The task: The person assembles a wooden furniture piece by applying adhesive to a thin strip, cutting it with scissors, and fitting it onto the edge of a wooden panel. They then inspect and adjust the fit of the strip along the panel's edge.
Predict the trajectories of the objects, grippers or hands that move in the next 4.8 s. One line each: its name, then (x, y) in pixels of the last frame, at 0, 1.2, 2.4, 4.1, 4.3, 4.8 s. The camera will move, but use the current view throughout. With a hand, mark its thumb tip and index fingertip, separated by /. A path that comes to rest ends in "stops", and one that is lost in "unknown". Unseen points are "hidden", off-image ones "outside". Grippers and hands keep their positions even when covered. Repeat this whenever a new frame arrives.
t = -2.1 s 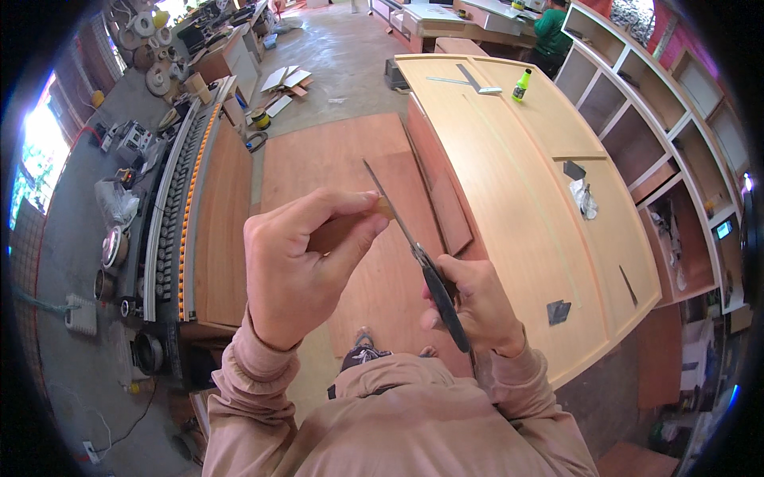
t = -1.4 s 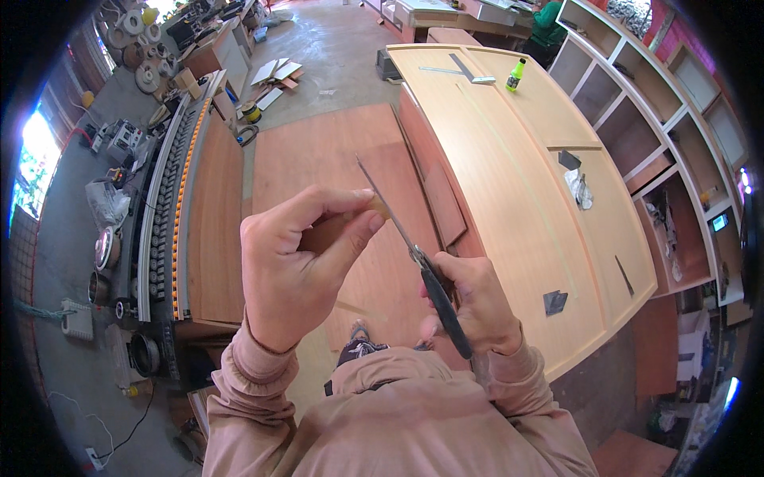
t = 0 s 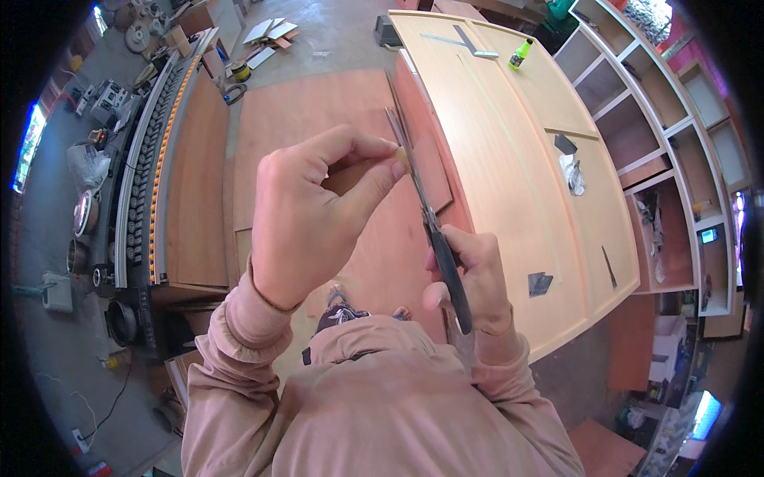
black-handled scissors: (432, 227) (446, 257) (516, 309) stops
thin wood-coloured edge banding strip: (364, 173) (378, 219) (475, 391) (604, 424) (619, 394) (643, 348)
left hand: (395, 166)/(384, 156) (384, 154)/(370, 128) (504, 354)/(495, 360) (614, 432)/(617, 430) (626, 407)/(640, 397) (635, 355)/(636, 344)
right hand: (417, 310)/(440, 266) (427, 278)/(433, 288) (503, 346)/(512, 336) (615, 436)/(622, 432) (636, 403)/(647, 395) (658, 344)/(661, 335)

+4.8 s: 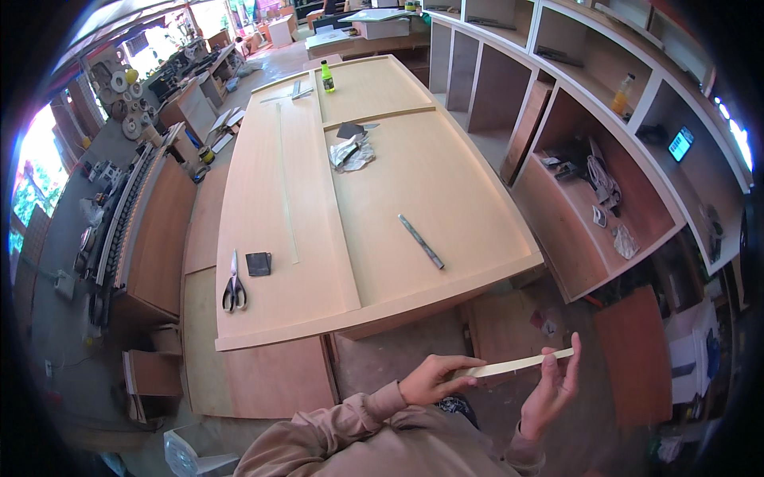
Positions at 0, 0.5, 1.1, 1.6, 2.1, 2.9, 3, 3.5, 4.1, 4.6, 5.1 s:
thin wood-coloured edge banding strip: (501, 367) (519, 323) (490, 297) (481, 305) (486, 312) (487, 288) (486, 291) (497, 256) (496, 252) (496, 251) (489, 285)
left hand: (475, 383)/(486, 361) (481, 344)/(489, 329) (455, 311)/(452, 308) (442, 324)/(438, 325) (447, 320)/(441, 324) (455, 300)/(442, 313) (455, 300)/(441, 314) (437, 303)/(428, 311) (432, 305)/(428, 309) (435, 303)/(426, 312) (450, 302)/(437, 312)
right hand: (551, 355)/(571, 335) (559, 298)/(563, 290) (530, 274)/(534, 272) (512, 275)/(525, 268) (515, 276)/(529, 269) (520, 268)/(522, 270) (518, 266)/(520, 268) (522, 264)/(526, 265) stops

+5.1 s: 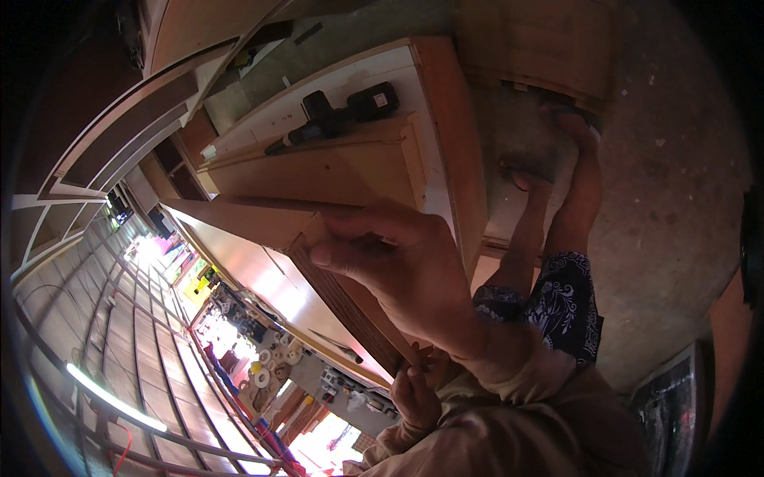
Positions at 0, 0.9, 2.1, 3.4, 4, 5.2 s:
right hand: (318, 261)/(319, 218) (313, 253)/(320, 229) (333, 242)/(319, 209) (370, 229)/(355, 214) (376, 224)/(359, 214) (345, 234)/(330, 210)

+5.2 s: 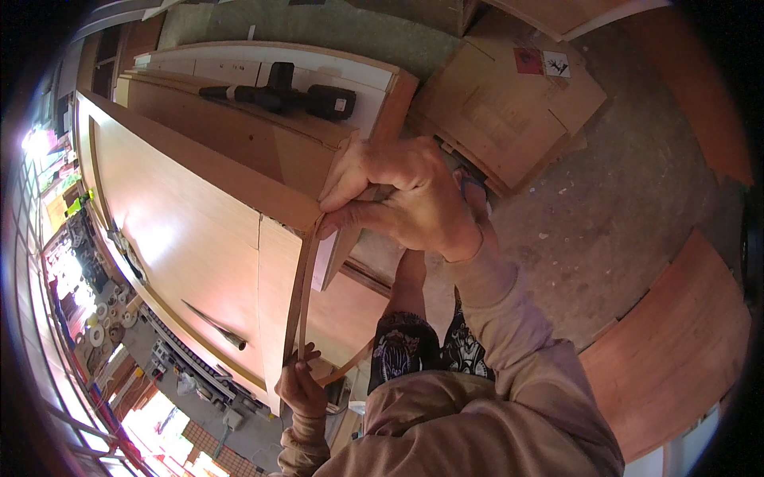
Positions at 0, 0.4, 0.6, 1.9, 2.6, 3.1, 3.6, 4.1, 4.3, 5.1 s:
thin wood-coloured edge banding strip: (304, 310) (302, 322) (299, 328) (287, 305) (289, 321) (272, 306) (268, 310) (279, 320) (284, 330) (283, 330)
left hand: (296, 361)/(308, 353) (296, 359)/(306, 349) (296, 358)/(306, 345) (276, 357)/(280, 350) (286, 364)/(284, 362) (269, 363)/(265, 364) (269, 363)/(265, 362) (275, 351)/(272, 361) (278, 353)/(276, 363) (284, 346)/(284, 350)
right hand: (325, 231)/(328, 206) (324, 242)/(324, 221) (340, 220)/(339, 209) (310, 186)/(303, 219) (304, 218)/(294, 249) (286, 211)/(286, 249) (289, 243)/(291, 263) (288, 274)/(293, 282) (290, 282)/(295, 285) (289, 274)/(283, 298)

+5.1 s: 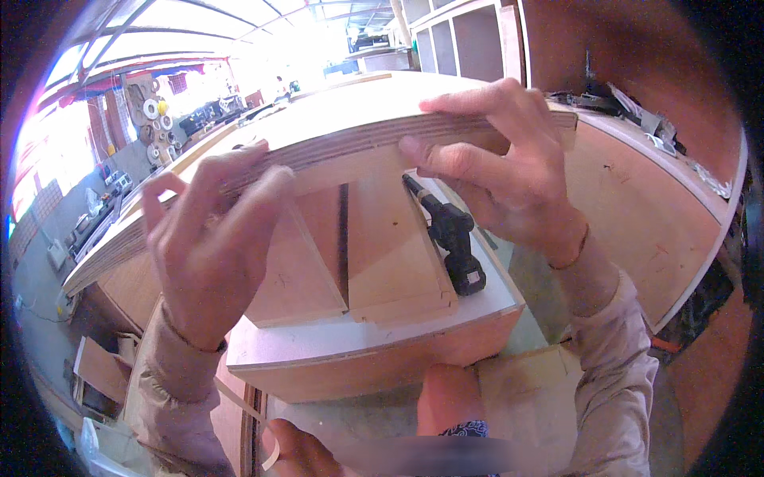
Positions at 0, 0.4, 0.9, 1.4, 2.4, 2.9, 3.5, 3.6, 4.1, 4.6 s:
thin wood-coloured edge banding strip: (328, 174) (308, 174) (319, 165) (322, 166) (362, 172) (369, 185) (289, 199) (272, 197) (235, 209) (232, 203)
left hand: (266, 196)/(272, 184) (279, 193)/(275, 191) (264, 188)/(274, 171) (275, 198)/(291, 181) (287, 205)/(285, 192) (291, 210)/(295, 196) (226, 225)/(198, 193) (213, 225)/(191, 211) (202, 211)/(190, 210) (194, 210)/(180, 213)
right hand: (438, 171)/(422, 152) (388, 170)/(372, 154) (381, 157)/(352, 156) (382, 176)/(361, 159) (528, 151)/(534, 150) (562, 128)/(551, 112) (570, 120)/(558, 100) (558, 123)/(553, 88) (325, 206)/(289, 188) (282, 192)/(254, 170)

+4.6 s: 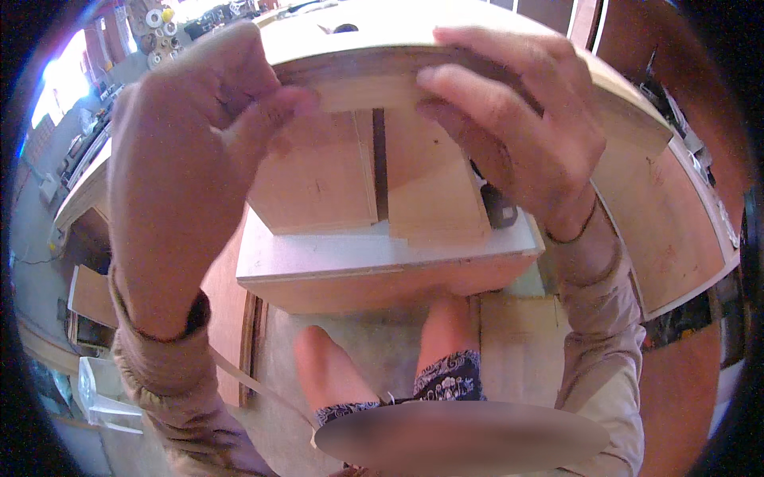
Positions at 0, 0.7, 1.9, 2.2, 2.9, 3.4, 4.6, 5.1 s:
thin wood-coloured edge banding strip: (358, 93) (346, 89) (580, 109) (546, 101) (517, 98) (494, 97) (506, 113) (431, 108)
left hand: (284, 94)/(255, 97) (266, 91)/(227, 94) (303, 118)/(306, 122) (306, 104)/(291, 107) (276, 109)/(268, 119) (259, 114)/(244, 121) (269, 132)/(247, 139) (326, 126)/(309, 119)
right hand: (428, 96)/(423, 64) (392, 99)/(416, 82) (437, 124)/(420, 103) (384, 125)/(377, 103) (637, 147)/(646, 144) (595, 103)/(625, 106) (622, 137)/(624, 148) (655, 160)/(661, 164)

